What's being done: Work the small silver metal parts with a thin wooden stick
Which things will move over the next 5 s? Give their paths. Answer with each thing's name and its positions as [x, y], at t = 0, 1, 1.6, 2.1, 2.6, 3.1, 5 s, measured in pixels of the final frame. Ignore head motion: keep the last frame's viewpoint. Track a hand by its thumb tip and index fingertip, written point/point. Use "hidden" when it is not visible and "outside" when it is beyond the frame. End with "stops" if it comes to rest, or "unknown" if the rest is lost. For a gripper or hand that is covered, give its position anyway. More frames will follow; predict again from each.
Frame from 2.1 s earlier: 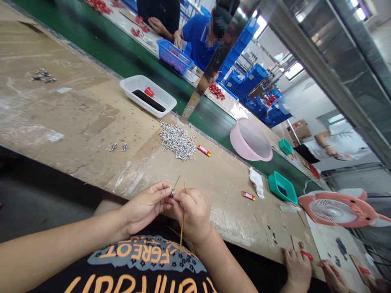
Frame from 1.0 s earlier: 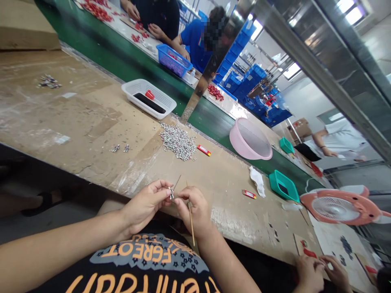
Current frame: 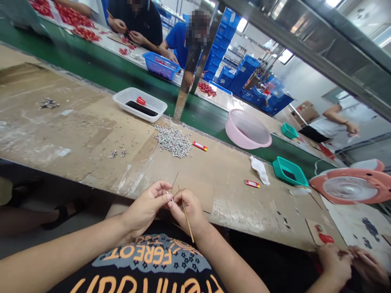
thin wooden stick: [186, 216] [187, 226] [186, 226] [189, 226] [192, 224] [199, 224] [271, 214]
small silver metal part: [171, 198] [175, 202] [175, 204] [167, 203] [113, 151] [116, 148] [116, 148]
left hand: [173, 196]/[171, 190] [176, 200]/[172, 198] [176, 202]/[173, 198] [170, 198]/[167, 193] [120, 152]/[117, 150] [118, 143]/[115, 141] [187, 213]/[189, 211]
right hand: [171, 204]/[174, 206] [177, 208]/[174, 203] [175, 211]/[173, 203] [177, 212]/[177, 205] [179, 208]/[177, 202] [188, 206]/[187, 199] [271, 204]/[269, 204]

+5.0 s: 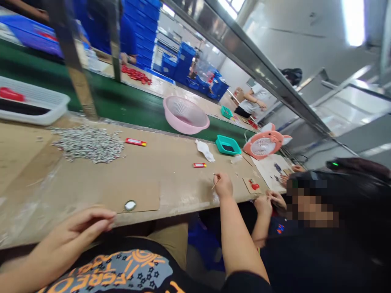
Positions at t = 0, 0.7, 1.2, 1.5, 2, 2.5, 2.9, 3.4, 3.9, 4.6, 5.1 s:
thin wooden stick: [215, 185] [120, 237] [136, 208] [149, 198] [146, 202] [136, 217] [136, 219] [137, 218] [150, 202] [149, 211] [137, 215]
small silver metal part: hidden [105, 212] [97, 215] [96, 216] [102, 215] [107, 218] [106, 219] stops
left hand: [111, 226]/[117, 221] [103, 215]/[105, 210] [95, 214]/[99, 212] [94, 213]/[99, 211] [100, 212]/[104, 212] [106, 214]/[110, 215] stops
right hand: [214, 177]/[212, 178] [111, 215]/[111, 214] [134, 203]/[123, 199] [136, 200]/[134, 206] [132, 204]/[130, 210] [116, 220]/[107, 225] [112, 222]/[105, 229] [114, 221]/[107, 226] [137, 203]/[133, 210] [131, 211]/[124, 216] [116, 218]/[109, 224]

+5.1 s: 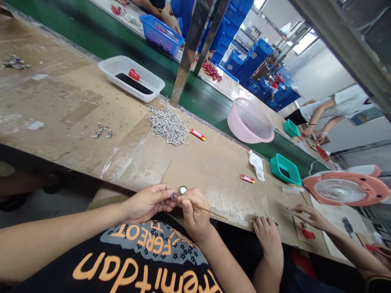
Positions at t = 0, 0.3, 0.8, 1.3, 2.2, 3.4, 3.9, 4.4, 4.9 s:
thin wooden stick: [202, 208] [200, 210] [199, 210] [199, 211] [198, 211] [184, 175] [180, 180] [179, 184] [175, 192]
small silver metal part: [173, 198] [172, 195] [171, 195] [172, 196] [168, 189] [157, 169] [159, 174] [160, 177] [156, 180]
left hand: [175, 192]/[175, 196] [174, 191]/[175, 195] [173, 190]/[174, 194] [173, 191]/[174, 195] [168, 184]/[169, 186] [156, 166]/[157, 166] [157, 172]/[159, 172] [158, 177]/[160, 176] [156, 179]/[157, 175]
right hand: [185, 202]/[178, 204] [184, 203]/[178, 206] [184, 203]/[177, 207] [182, 204]/[176, 205] [184, 201]/[178, 199] [164, 170]/[167, 173] [160, 176]/[164, 179] [160, 179]/[164, 182] [154, 184]/[159, 185]

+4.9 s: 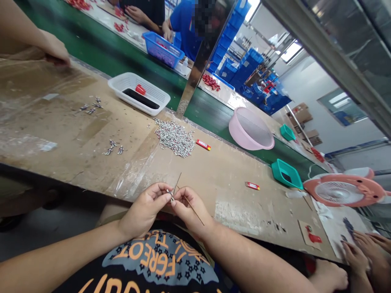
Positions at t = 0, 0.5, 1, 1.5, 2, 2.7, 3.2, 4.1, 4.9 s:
thin wooden stick: [192, 208] [193, 210] [198, 216] [195, 219] [194, 225] [194, 225] [196, 221] [196, 226] [199, 226]
small silver metal part: [172, 196] [175, 198] [179, 203] [180, 206] [181, 211] [178, 209] [180, 207] [179, 210] [184, 210]
left hand: [172, 195]/[171, 190] [177, 199]/[176, 194] [178, 205]/[178, 200] [179, 205]/[180, 204] [180, 210]/[180, 209] [178, 209]/[176, 206] [179, 207]/[181, 206] [180, 213]/[181, 211] [183, 212]/[185, 213]
right hand: [171, 201]/[175, 201] [175, 203]/[178, 203] [180, 210]/[182, 211] [184, 213]/[185, 215] [186, 214]/[188, 216] [180, 217]/[183, 216] [182, 212]/[183, 214] [181, 216]/[183, 219] [183, 214]/[186, 220]

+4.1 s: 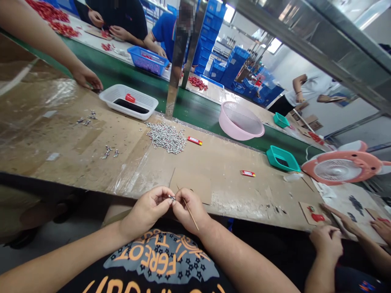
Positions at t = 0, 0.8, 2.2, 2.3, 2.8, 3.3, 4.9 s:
thin wooden stick: [189, 211] [193, 211] [192, 207] [192, 207] [190, 207] [188, 206] [222, 213]
right hand: [175, 204]/[177, 206] [177, 202]/[180, 207] [174, 201]/[178, 206] [174, 201]/[178, 206] [173, 200]/[177, 205] [172, 199]/[176, 204] [216, 196]/[214, 193]

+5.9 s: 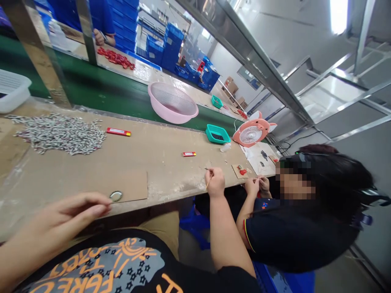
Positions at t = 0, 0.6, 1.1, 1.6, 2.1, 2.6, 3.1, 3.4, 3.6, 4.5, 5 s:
thin wooden stick: [209, 181] [124, 213] [112, 216] [99, 220] [97, 218] [135, 188] [132, 189] [126, 195] [122, 200] [114, 204] [113, 205]
small silver metal part: hidden [104, 195] [88, 202] [76, 205] [68, 206] [62, 204] [74, 203] [77, 203] [82, 204] [80, 207] [80, 208]
left hand: [118, 207]/[118, 203] [102, 196]/[100, 193] [83, 199]/[84, 197] [75, 204]/[76, 198] [68, 204]/[68, 202] [60, 202]/[64, 199] [73, 201]/[76, 198] [75, 202]/[78, 200] [79, 202]/[82, 201] [78, 204]/[81, 205] [79, 204]/[82, 204]
right hand: [208, 172]/[207, 173] [112, 201]/[108, 203] [97, 205]/[88, 205] [85, 210]/[72, 212] [81, 211]/[67, 212] [117, 188]/[107, 187] [119, 192]/[120, 196] [118, 194]/[115, 197] [107, 201]/[95, 203] [87, 207]/[77, 211] [85, 208]/[76, 212]

